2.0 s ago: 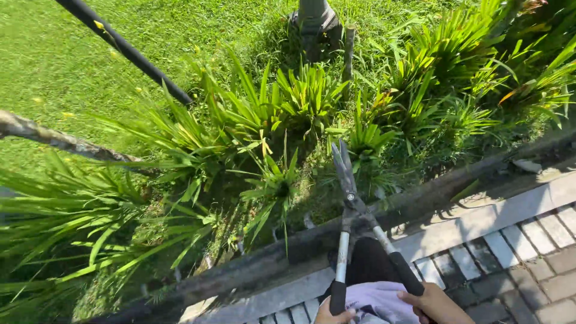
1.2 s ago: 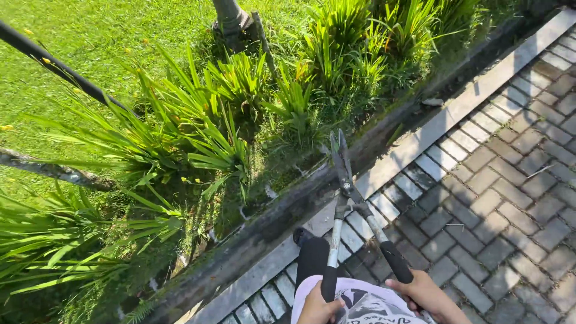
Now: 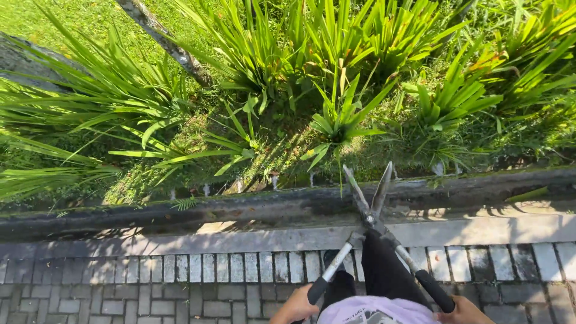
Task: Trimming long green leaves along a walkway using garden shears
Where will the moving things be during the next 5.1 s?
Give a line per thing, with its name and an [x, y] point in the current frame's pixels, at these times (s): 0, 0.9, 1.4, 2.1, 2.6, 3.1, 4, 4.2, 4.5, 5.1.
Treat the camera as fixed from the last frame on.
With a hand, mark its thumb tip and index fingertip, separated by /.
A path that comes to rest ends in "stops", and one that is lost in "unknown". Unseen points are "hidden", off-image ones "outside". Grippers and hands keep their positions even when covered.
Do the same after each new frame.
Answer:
garden shears with black grips: [371, 221] [346, 135] [345, 139] [369, 123] [370, 136] [348, 85] [346, 41] [350, 38] [349, 30] [338, 30]
left hand: [318, 309]/[320, 293] [303, 204]/[303, 195] [337, 236]/[333, 229] [343, 194]/[337, 186] [341, 214]/[337, 205] [313, 153]/[311, 146] [342, 111]/[339, 107] [341, 111]/[338, 108] [324, 101]/[322, 94] [304, 97]/[302, 92]
right hand: [430, 312]/[438, 312] [401, 190]/[408, 188] [381, 223]/[386, 218] [409, 186]/[417, 187] [438, 199]/[445, 199] [400, 137]/[405, 140] [375, 97]/[382, 102] [382, 98]/[390, 101] [390, 85]/[401, 86] [398, 70]/[406, 73]

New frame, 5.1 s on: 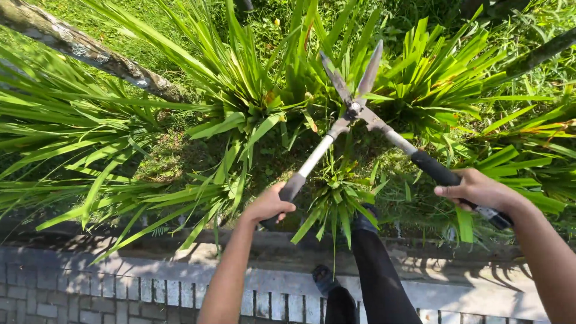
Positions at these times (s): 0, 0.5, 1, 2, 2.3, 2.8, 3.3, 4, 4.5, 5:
garden shears with black grips: [355, 107] [350, 84] [365, 235] [381, 161] [372, 137] [370, 226] [313, 256] [292, 143] [300, 138] [287, 76]
left hand: [295, 208]/[294, 190] [335, 202]/[326, 189] outside/[305, 316] [342, 292]/[340, 277] [358, 257]/[352, 246] outside outside [259, 245]/[260, 227] [268, 254]/[267, 234] [242, 156]/[239, 150]
right hand: [435, 191]/[445, 194] [405, 178]/[416, 181] outside [417, 283]/[424, 286] [404, 243]/[412, 248] outside outside [348, 225]/[359, 220] [356, 240]/[367, 236] [353, 142]/[367, 145]

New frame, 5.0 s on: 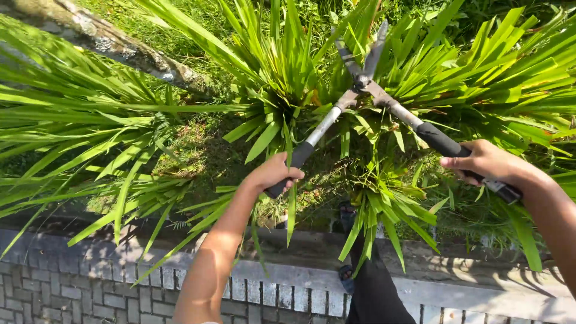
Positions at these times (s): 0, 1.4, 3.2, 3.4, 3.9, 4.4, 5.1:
garden shears with black grips: [363, 82] [423, 58] [328, 292] [311, 307] [300, 255] [281, 185] [274, 191]
left hand: [305, 177]/[298, 168] [405, 170]/[391, 161] outside outside outside [224, 257]/[218, 245] [234, 290]/[239, 265]
right hand: [438, 165]/[456, 169] [460, 160]/[493, 188] outside outside outside [326, 264]/[341, 259] [306, 284]/[323, 287]

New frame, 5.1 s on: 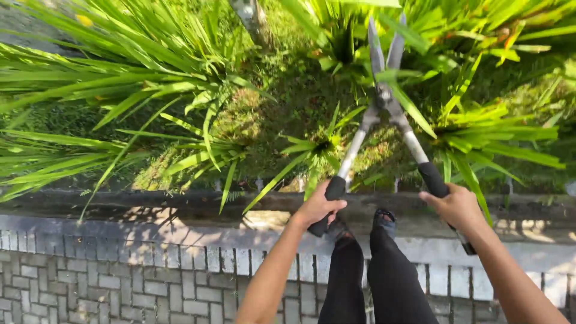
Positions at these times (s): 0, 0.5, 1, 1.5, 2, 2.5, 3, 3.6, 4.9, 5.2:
garden shears with black grips: [384, 95] [407, 18] outside [377, 49] outside outside outside [357, 96] [391, 187] [374, 215]
left hand: [346, 202]/[341, 185] [337, 105]/[330, 100] [399, 93]/[387, 83] [311, 158]/[309, 148] [360, 91]/[349, 86] [301, 63]/[297, 59] [360, 30]/[350, 26] [294, 204]/[301, 186] unknown
right hand: [421, 195]/[437, 202] [457, 116]/[480, 121] [435, 85]/[457, 91] [483, 135]/[501, 129] [395, 78]/[414, 77] [450, 44]/[477, 39] [400, 9]/[419, 6] [489, 155]/[514, 145] [506, 294]/[512, 284] unknown

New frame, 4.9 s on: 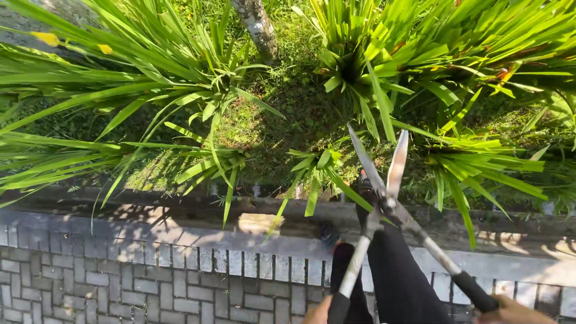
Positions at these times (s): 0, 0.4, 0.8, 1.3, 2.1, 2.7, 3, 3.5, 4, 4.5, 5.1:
garden shears with black grips: [389, 203] [371, 228] [350, 257] [330, 205] [331, 198] [369, 273] [347, 303] [255, 253] [196, 199] [187, 202] [210, 234]

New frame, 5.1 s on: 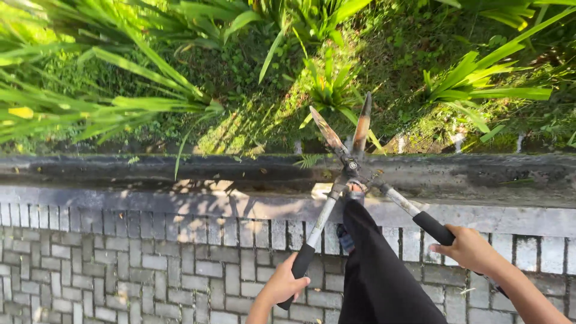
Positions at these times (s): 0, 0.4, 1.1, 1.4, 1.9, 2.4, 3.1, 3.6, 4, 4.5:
garden shears with black grips: [352, 167] [345, 61] [338, 15] [341, 79] [358, 21] outside outside outside outside [369, 112]
left hand: [308, 280]/[306, 262] [291, 165]/[281, 142] [280, 140]/[271, 119] [255, 172]/[258, 162] [274, 103]/[282, 89] [299, 121]/[293, 111] [313, 19]/[308, 20] [282, 6]/[280, 9] [315, 25]/[314, 19] [257, 175]/[267, 164]
right hand: [430, 249]/[442, 245] [413, 141]/[422, 138] [384, 129]/[403, 127] [384, 190]/[401, 191] [391, 124]/[400, 123] [355, 104]/[370, 110] [349, 4]/[368, 6] [399, 14]/[417, 18] [368, 7]/[386, 17] [470, 227]/[490, 212]

